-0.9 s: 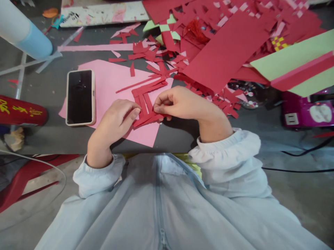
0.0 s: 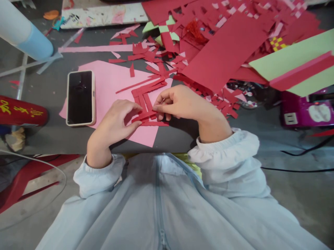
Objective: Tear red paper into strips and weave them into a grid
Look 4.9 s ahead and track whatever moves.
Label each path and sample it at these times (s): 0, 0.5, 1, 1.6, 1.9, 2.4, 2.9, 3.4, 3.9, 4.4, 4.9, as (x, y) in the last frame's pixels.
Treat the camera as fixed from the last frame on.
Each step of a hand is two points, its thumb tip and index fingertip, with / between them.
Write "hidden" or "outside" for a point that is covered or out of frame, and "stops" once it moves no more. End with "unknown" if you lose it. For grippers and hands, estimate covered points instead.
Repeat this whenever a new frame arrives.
woven red paper strip grid: (145, 102) (145, 101) (144, 101) (142, 100) (141, 98) stops
folded red paper strip: (147, 117) (146, 116) (145, 116) (141, 114) (139, 113) (139, 112) (140, 112) (143, 110) (142, 121) (145, 122) (146, 123)
left hand: (141, 122)/(141, 113) (142, 126)/(140, 117) (141, 121)/(140, 116) (135, 115)/(130, 109) (135, 113)/(128, 109) (135, 111)/(128, 108) (135, 113)/(129, 108) (135, 112)/(131, 106) (128, 112)/(134, 107) (130, 117)/(143, 104) (132, 112)/(141, 103)
right hand: (150, 110)/(157, 113) (149, 108)/(157, 110) (150, 105)/(156, 107) (147, 110)/(154, 109) (149, 125)/(152, 113) (149, 116)/(150, 114) (144, 111)/(149, 105) (146, 112)/(146, 108) (150, 117)/(148, 116) (151, 120)/(150, 117) (150, 118)/(152, 116)

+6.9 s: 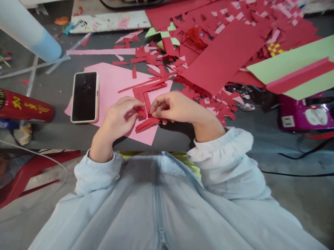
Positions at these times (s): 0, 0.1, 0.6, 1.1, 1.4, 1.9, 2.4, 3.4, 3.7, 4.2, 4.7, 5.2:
folded red paper strip: (148, 124) (148, 124) (148, 122) (149, 119) (149, 118) (149, 116) (150, 122) (149, 114) (151, 111) (148, 110) stops
left hand: (135, 114)/(145, 109) (135, 113)/(144, 109) (140, 117)/(148, 111) (142, 119)/(149, 113) (145, 119)/(149, 113) (144, 120)/(150, 113) (140, 123)/(149, 116) (141, 122)/(147, 116) (147, 120)/(149, 118) (141, 117)/(142, 117) (137, 114)/(134, 110) (133, 110)/(134, 111)
right hand: (155, 117)/(152, 116) (155, 116)/(152, 116) (153, 114)/(153, 114) (153, 112)/(152, 112) (150, 114)/(152, 111) (152, 117)/(154, 113) (155, 121)/(155, 118) (151, 113)/(153, 109) (152, 112)/(153, 108) (150, 107)/(152, 103) stops

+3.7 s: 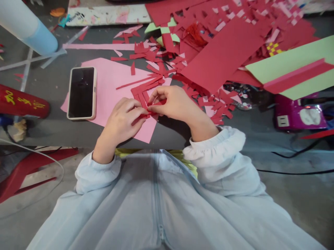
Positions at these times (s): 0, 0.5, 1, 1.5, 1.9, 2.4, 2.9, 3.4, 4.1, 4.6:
folded red paper strip: (149, 109) (146, 107) (144, 107) (145, 107) (144, 108) (145, 108) (147, 108) (152, 105) (150, 102) (151, 106)
left hand: (145, 117)/(147, 116) (139, 114)/(140, 115) (135, 112)/(132, 107) (131, 107)/(132, 109) (123, 113)/(133, 115) (124, 115)/(134, 119) (127, 114)/(136, 116) (139, 116)/(144, 117) (142, 117)/(147, 110) (143, 115)/(143, 112)
right hand: (150, 109)/(151, 106) (149, 104)/(150, 101) (149, 105)/(150, 102) (148, 106)/(149, 103) (148, 106)/(150, 103) (148, 106)/(150, 103) (150, 105)/(152, 100) (156, 107)/(153, 98) (156, 106)/(151, 95) (150, 101)/(151, 94)

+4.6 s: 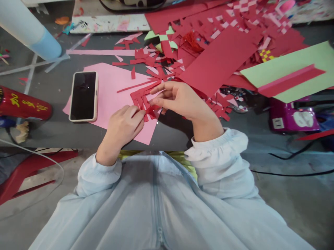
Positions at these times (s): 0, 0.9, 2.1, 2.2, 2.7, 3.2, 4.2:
folded red paper strip: (151, 108) (149, 109) (149, 104) (149, 105) (151, 105) (153, 107) (145, 113)
left hand: (143, 117)/(143, 115) (146, 112)/(139, 115) (149, 118)/(144, 117) (147, 118)/(143, 118) (140, 117)/(141, 117) (145, 119)/(146, 114) (124, 116)/(133, 118)
right hand: (150, 104)/(151, 97) (153, 118)/(153, 113) (155, 99)/(156, 102) (155, 104)/(156, 105) (156, 102)/(158, 102) (155, 102)/(156, 102) (152, 119)/(154, 118)

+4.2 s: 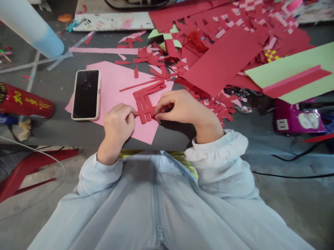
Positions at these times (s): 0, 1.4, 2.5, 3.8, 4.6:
woven red paper strip grid: (145, 101) (152, 99) (150, 100) (153, 98) (153, 97)
left hand: (126, 115)/(135, 117) (131, 96)/(134, 84) (132, 121)/(136, 111) (148, 125)/(151, 119) (147, 119)/(147, 112)
right hand: (155, 118)/(157, 117) (143, 108)/(152, 97) (154, 98)/(158, 97) (169, 108)/(161, 105) (164, 101)/(153, 104)

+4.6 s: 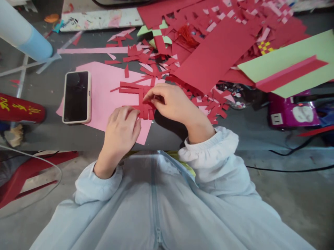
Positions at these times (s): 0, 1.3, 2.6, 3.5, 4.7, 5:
folded red paper strip: hidden hidden hidden (149, 90) (157, 78) (155, 81)
left hand: (139, 120)/(140, 113) (135, 109)/(137, 108) (144, 113)/(152, 109) (144, 114)/(142, 117) (134, 116)/(133, 107) (132, 110)/(134, 105)
right hand: (155, 101)/(145, 105) (157, 104)/(151, 106) (152, 110)/(154, 108) (152, 102)/(156, 101) (156, 94)/(161, 93) (156, 95)/(160, 94)

